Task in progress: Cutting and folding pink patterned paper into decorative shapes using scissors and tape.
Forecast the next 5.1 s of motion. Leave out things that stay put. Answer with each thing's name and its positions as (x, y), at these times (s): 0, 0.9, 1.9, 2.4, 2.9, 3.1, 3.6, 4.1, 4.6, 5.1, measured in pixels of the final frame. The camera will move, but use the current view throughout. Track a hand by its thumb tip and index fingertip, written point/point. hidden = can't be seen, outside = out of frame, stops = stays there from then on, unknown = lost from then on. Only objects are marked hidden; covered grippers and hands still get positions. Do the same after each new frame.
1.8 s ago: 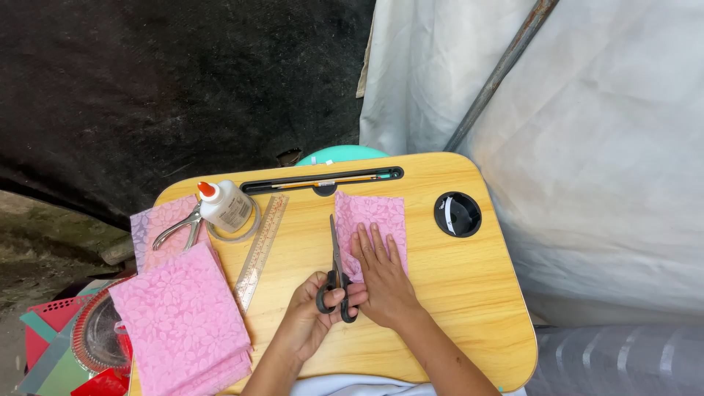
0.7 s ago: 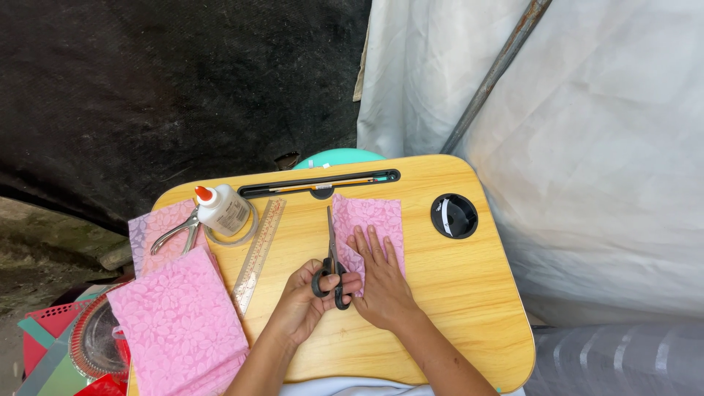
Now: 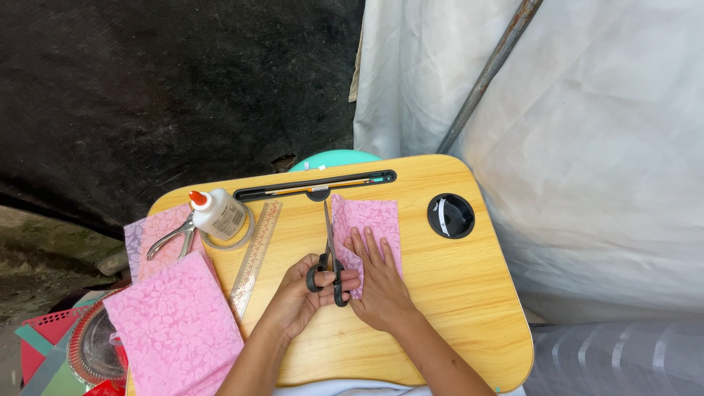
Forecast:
black-handled scissors: (329, 260) (331, 245) (297, 200) (285, 226) (288, 219) (290, 219) (276, 239) stops
pink floral paper sheet: (366, 238) (366, 238) (363, 240) (363, 240) (363, 240) (363, 242) (359, 274) (340, 290) (317, 317) (240, 294)
left hand: (335, 277)/(320, 272) (338, 261)/(320, 258) (310, 216)/(296, 207) (281, 256)/(274, 246) (277, 250)/(280, 239) (279, 249)/(282, 245) (305, 266)/(313, 259) (293, 292)/(283, 303) (290, 314)/(282, 321) (197, 311)/(189, 291)
right hand: (348, 290)/(345, 239) (346, 283)/(344, 239) (346, 293)/(345, 242) (344, 295)/(338, 247) (345, 297)/(337, 259) (348, 290)/(338, 261) (404, 258)/(390, 250) (374, 277)/(379, 261) (336, 309)/(339, 243) (268, 286)/(267, 278)

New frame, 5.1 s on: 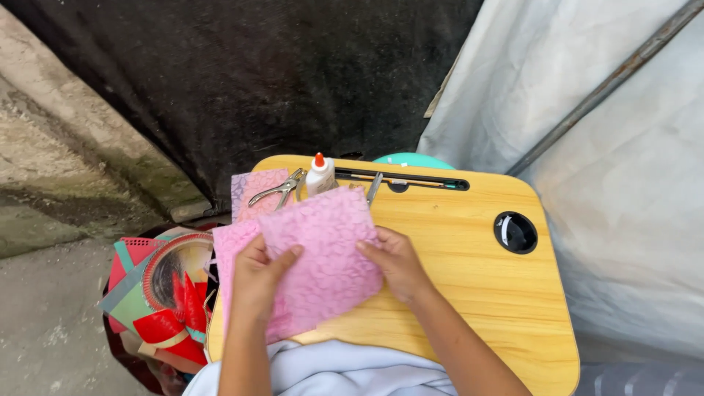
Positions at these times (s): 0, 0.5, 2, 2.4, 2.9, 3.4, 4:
pink floral paper sheet: (322, 251) (270, 274) hidden hidden hidden (428, 263) (498, 229)
stack of pink floral paper: (248, 288) (248, 288) (436, 269) (462, 271) (470, 287) (435, 263) (508, 233)
left hand: (300, 250)/(293, 233) (246, 260)/(226, 256) (440, 273)/(434, 237) (458, 275)/(463, 258) (452, 288)/(452, 299) (421, 269)/(416, 251) (492, 257)/(487, 221)
right hand: (357, 246)/(354, 241) (321, 270)/(325, 246) (451, 265)/(444, 244) (469, 267)/(456, 259) (463, 270)/(457, 257) (456, 263)/(456, 237) (525, 243)/(552, 222)

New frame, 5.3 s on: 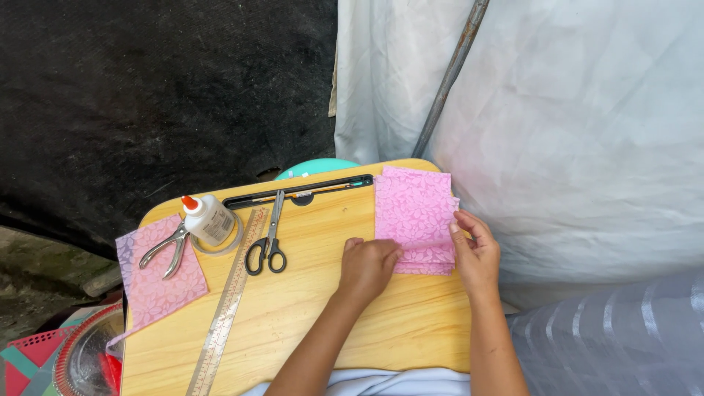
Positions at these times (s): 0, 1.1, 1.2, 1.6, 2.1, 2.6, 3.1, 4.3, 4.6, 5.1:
pink floral paper sheet: (416, 213) (336, 267) (337, 269) (334, 261) (323, 256) (319, 260) (321, 261) (329, 271) (322, 299) (319, 288)
left hand: (399, 254)/(399, 253) (329, 322)/(344, 316) (327, 323)/(343, 318) (309, 316)/(318, 309) (295, 304)/(293, 315) (287, 300)/(288, 312) (287, 301)/(286, 314) (285, 303)/(255, 278) (268, 285)/(263, 281) (258, 302)/(267, 295)
right hand: (452, 225)/(455, 213) (368, 248)/(347, 250) (376, 242)/(358, 238) (388, 240)/(370, 228) (381, 246)/(363, 227) (376, 251)/(360, 233) (376, 252)/(358, 236) (399, 246)/(367, 234) (404, 263)/(361, 248) (364, 274)/(352, 263)

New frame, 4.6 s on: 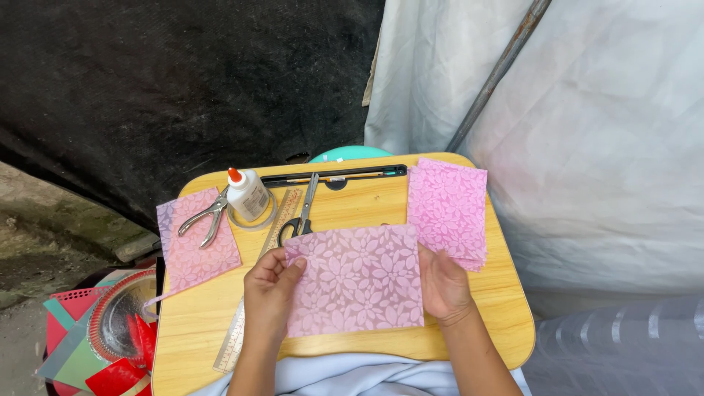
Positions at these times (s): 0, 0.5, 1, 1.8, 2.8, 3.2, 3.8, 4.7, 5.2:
pink floral paper sheet: (354, 279) (354, 268) (355, 253) (362, 297) (357, 281) (365, 271) (365, 275) (358, 281) (358, 289)
left hand: (302, 262)/(298, 256) (294, 275)/(304, 269) (296, 283)/(298, 299) (292, 271)/(282, 266) (310, 278)/(319, 283) (327, 278)/(326, 270) (343, 290)/(350, 290) (333, 311)/(342, 304) (340, 311)/(346, 296)
right hand: (441, 251)/(395, 234) (398, 259)/(387, 247) (412, 266)/(408, 279) (410, 255)/(404, 249) (400, 280)/(382, 277) (406, 234)/(383, 227) (407, 243)/(399, 231) (405, 248)/(399, 224) (402, 254)/(392, 230)

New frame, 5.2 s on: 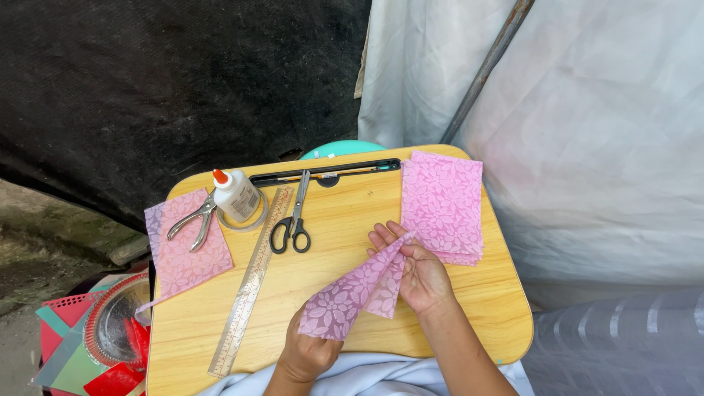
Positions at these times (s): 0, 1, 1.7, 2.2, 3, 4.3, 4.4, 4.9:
pink floral paper sheet: (354, 287) (358, 284) (369, 290) (355, 290) (348, 284) (328, 295) stops
left hand: (337, 310)/(342, 296) (347, 314)/(345, 290) (334, 314)/(346, 312) (348, 298)/(349, 283) (343, 297)/(337, 297) (322, 304)/(319, 302) (322, 306)/(313, 304) (314, 306)/(313, 303)
right hand: (399, 250)/(388, 225) (396, 251)/(403, 210) (410, 238)/(404, 223) (396, 242)/(392, 218) (407, 220)/(388, 219) (400, 250)/(394, 236) (399, 250)/(395, 239) (396, 249)/(396, 245)

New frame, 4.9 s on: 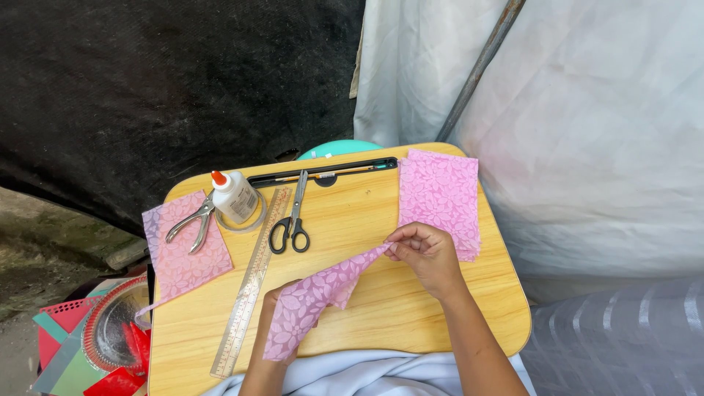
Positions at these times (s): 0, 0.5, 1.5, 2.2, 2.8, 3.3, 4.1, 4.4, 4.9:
pink floral paper sheet: (321, 291) (322, 291) (315, 291) (336, 291) (397, 302) (350, 277) (362, 224) (344, 247) (341, 279)
left hand: (312, 304)/(311, 301) (322, 298)/(317, 293) (310, 302)/(304, 283) (324, 279)/(336, 261) (342, 295)/(338, 272) (304, 272)/(297, 261) (253, 256)/(243, 245) (237, 249)/(231, 239) (246, 212)/(202, 192)
right hand: (392, 246)/(392, 242) (388, 250)/(395, 245) (386, 258)/(389, 251) (358, 299)/(362, 287) (380, 291)/(402, 275) (380, 245)/(408, 261) (375, 256)/(393, 226) (396, 263)/(378, 255) (387, 253)/(375, 263)

